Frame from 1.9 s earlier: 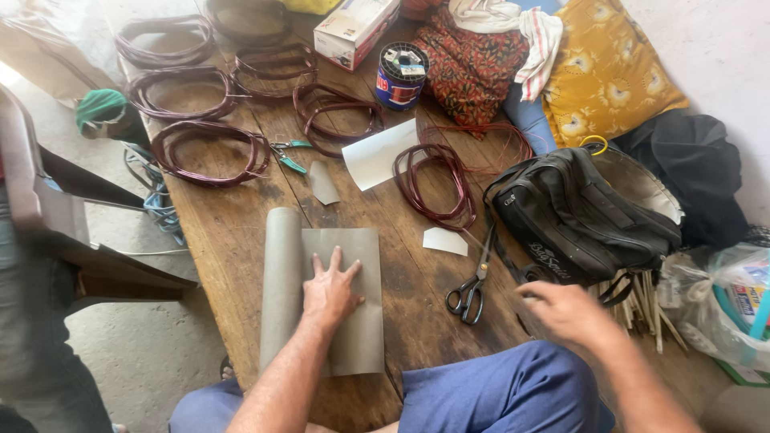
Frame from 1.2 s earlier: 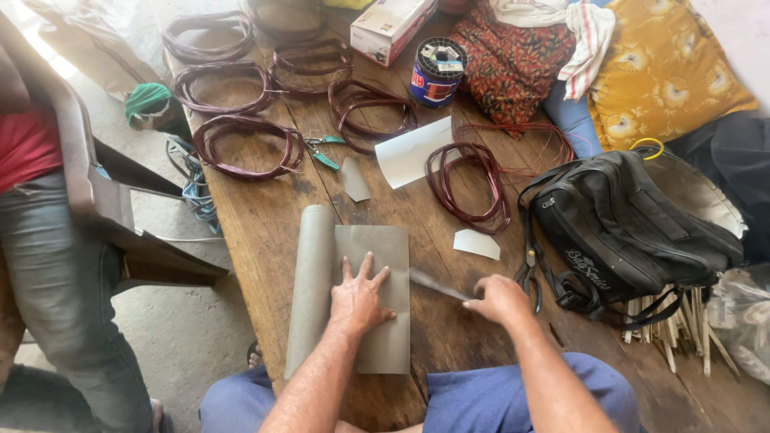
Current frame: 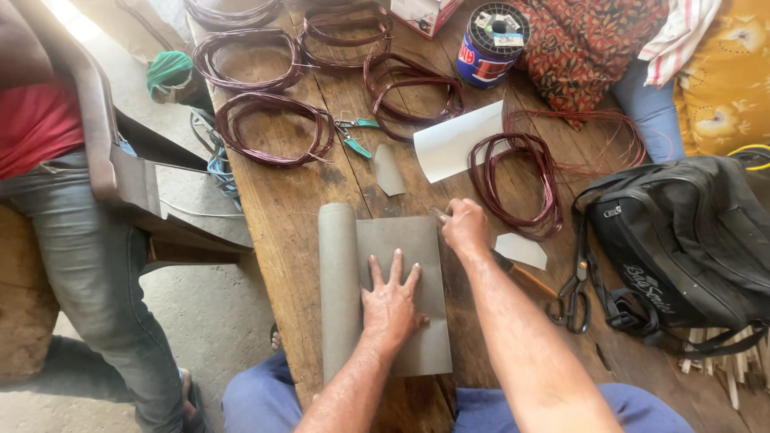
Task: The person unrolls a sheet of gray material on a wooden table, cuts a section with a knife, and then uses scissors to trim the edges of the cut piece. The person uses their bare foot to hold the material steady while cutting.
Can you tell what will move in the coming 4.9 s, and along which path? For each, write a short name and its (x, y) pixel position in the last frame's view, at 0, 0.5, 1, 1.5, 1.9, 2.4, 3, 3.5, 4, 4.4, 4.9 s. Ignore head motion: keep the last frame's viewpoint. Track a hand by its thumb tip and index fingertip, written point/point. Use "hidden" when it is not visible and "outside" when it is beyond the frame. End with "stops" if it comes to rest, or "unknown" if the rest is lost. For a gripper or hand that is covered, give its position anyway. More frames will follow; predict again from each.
gray paper roll: (351, 291) (350, 286) (348, 284) (350, 302) (332, 271) (335, 267) (338, 266) (335, 266) (333, 274) (342, 289) (336, 291)
wooden-handled knife: (499, 257) (521, 327) (529, 378) (525, 344) (519, 323) (534, 345) (508, 347) (495, 317) (481, 298) (489, 354) (457, 294)
left hand: (424, 324)/(417, 264) (425, 322)/(419, 265) (421, 317)/(418, 266) (413, 398)/(413, 305) (437, 324)/(402, 261) (443, 320)/(404, 255) (438, 313)/(425, 255) (437, 315)/(424, 254) (436, 329)/(424, 260) (423, 328)/(422, 272) (421, 327)/(408, 253)
right hand: (445, 218)/(449, 216) (461, 303)/(456, 304) (467, 391)/(464, 390) (533, 350)/(528, 317) (540, 335)/(532, 320) (525, 347)/(527, 330) (497, 337)/(512, 328) (482, 310)/(497, 307) (465, 291)/(480, 290) (467, 344)/(485, 341) (436, 288)/(453, 287)

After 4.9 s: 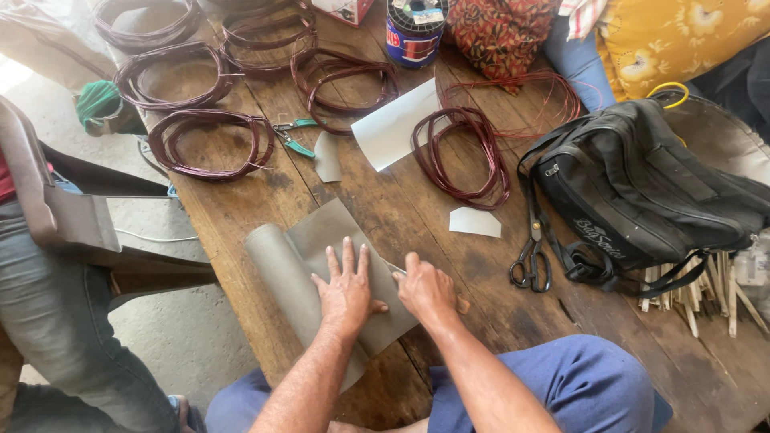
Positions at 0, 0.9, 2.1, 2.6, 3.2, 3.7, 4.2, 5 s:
gray paper sheet: hidden hidden hidden (369, 273) (371, 276) (398, 287) (451, 258) (394, 242)
wooden-handled knife: (404, 277) (396, 267) (346, 206) (415, 235) (458, 273) stops
left hand: (387, 313)/(364, 244) (370, 298)/(340, 223) (368, 299)/(345, 222) (369, 299)/(347, 224) (381, 304)/(366, 259) (369, 278)/(352, 253) (356, 281)/(333, 259) (341, 303)/(336, 294)
right hand: (396, 273)/(413, 268) (394, 265)/(412, 261) (350, 210)/(370, 204) (416, 238)/(440, 230) (425, 327)/(407, 311) (481, 298)/(461, 278) (525, 295)/(517, 271) (375, 250)/(379, 234)

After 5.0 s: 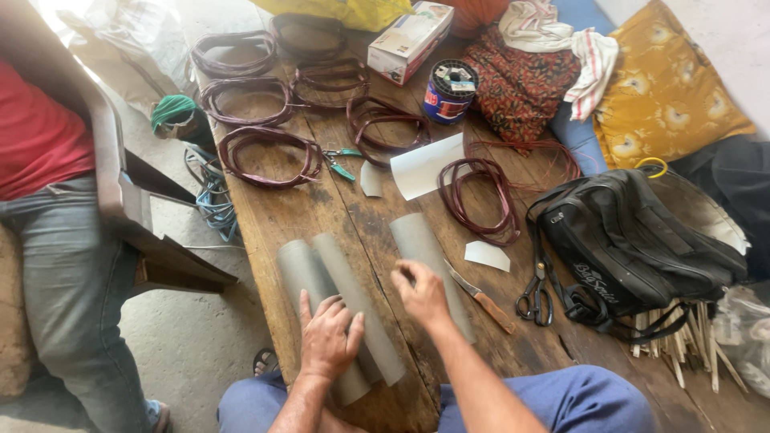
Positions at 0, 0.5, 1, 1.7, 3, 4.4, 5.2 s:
gray paper roll: (331, 307) (320, 312) (356, 315) (354, 320) (354, 319) (343, 322) (357, 317)
small gray paper scrap: (372, 179) (367, 181) (358, 209) (345, 217) (228, 79) hidden hidden
thin red wire loop: (522, 165) (522, 165) (522, 165) (522, 165) (522, 165) (517, 175) (548, 109)
left hand: (363, 314)/(356, 308) (368, 337)/(354, 317) (408, 356)/(391, 338) (417, 372)/(411, 338) (413, 370)/(402, 343) (402, 368)/(390, 354) (408, 360)/(396, 349)
right hand: (394, 273)/(398, 260) (348, 221)/(368, 190) (368, 258)/(384, 243) (346, 238)/(360, 220) (226, 105)/(234, 90) (545, 171)/(557, 151) (540, 78)/(540, 87)

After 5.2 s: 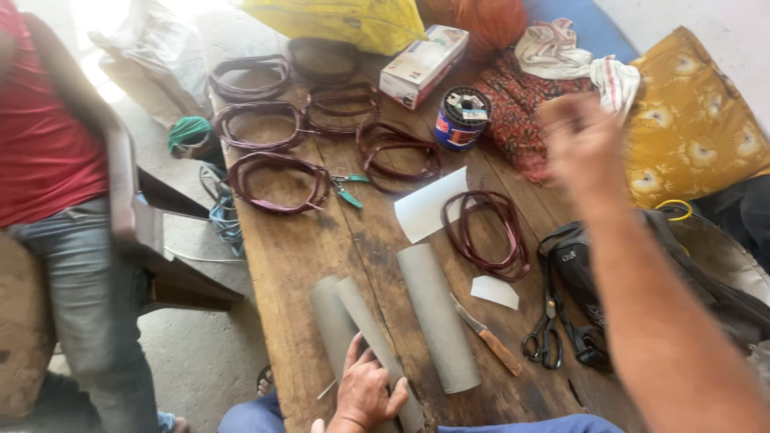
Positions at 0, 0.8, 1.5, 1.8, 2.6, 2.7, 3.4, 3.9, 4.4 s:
gray paper roll: (355, 337) (349, 345) (360, 327) (365, 327) (350, 336) (347, 333) (339, 339) (314, 336) (309, 341)
gray paper sheet: (438, 319) (438, 319) (438, 319) (438, 319) (438, 319) (438, 319) (417, 312) (367, 317) (367, 311)
thin red wire loop: (556, 138) (62, 273) hidden hidden hidden hidden hidden hidden hidden
left hand: (405, 385)/(394, 371) (408, 380)/(403, 362) (424, 394)/(410, 360) (409, 395)/(413, 355) (378, 296)/(384, 302) (386, 303)/(384, 303) (376, 304)/(371, 293) (363, 288)/(358, 281) (356, 286)/(318, 256)
right hand: (547, 109)/(548, 117) (187, 221)/(188, 215) (414, 340)/(426, 319) (419, 329)/(424, 312) (386, 363)/(414, 313) (380, 361)/(411, 316) (412, 353)/(445, 298) (357, 371)/(395, 311) (374, 365)/(385, 301)

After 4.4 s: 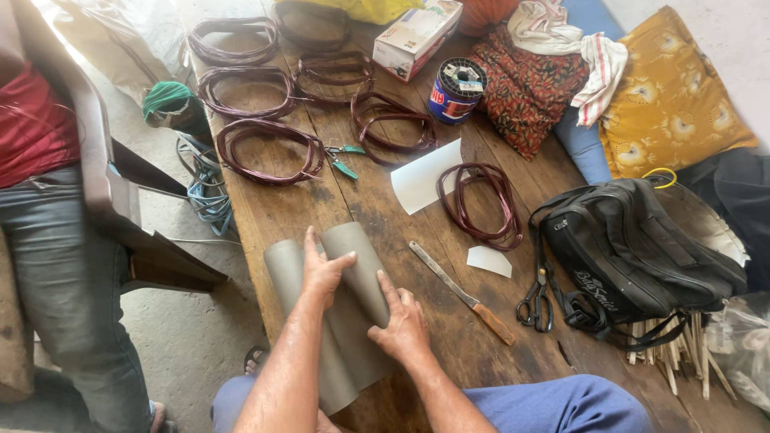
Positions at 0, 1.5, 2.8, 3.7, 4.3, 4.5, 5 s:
gray paper roll: (308, 313) (343, 330) (335, 332) (313, 342) stops
gray paper sheet: (366, 283) (420, 292) (407, 303) (360, 307) stops
left hand: (355, 257)/(315, 229) (384, 274)/(364, 254) (369, 277)/(352, 259) (325, 285)/(312, 260) stops
right hand: (374, 334)/(385, 271) (420, 299)/(420, 265) (397, 292)/(396, 262) (351, 275)/(356, 247) stops

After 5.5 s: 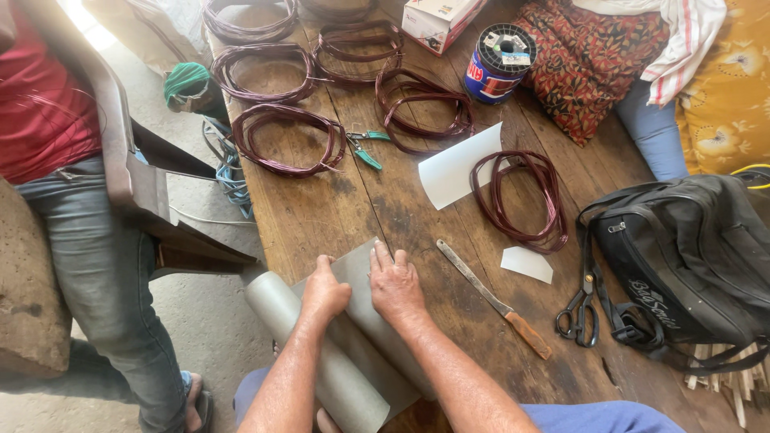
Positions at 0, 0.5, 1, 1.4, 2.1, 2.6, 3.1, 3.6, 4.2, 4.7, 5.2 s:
gray paper roll: (332, 344) (333, 345) (334, 347) (349, 339) (340, 342) (359, 337) (357, 320) (348, 318) stops
gray paper sheet: (378, 315) (382, 321) (423, 333) (540, 314) (530, 310) stops
left hand: (343, 286)/(330, 259) (343, 289)/(331, 259) (353, 282)/(334, 261) (350, 285)/(336, 259) (345, 283)/(331, 254) (378, 284)/(361, 244) (368, 257)/(355, 224) (381, 287)/(377, 263) (389, 292)/(376, 261) stops
right hand: (371, 276)/(376, 249) (370, 268)/(374, 245) (417, 270)/(423, 252) (467, 246)/(478, 236) (368, 276)/(378, 248) (404, 286)/(415, 261) (398, 257)/(405, 235) stops

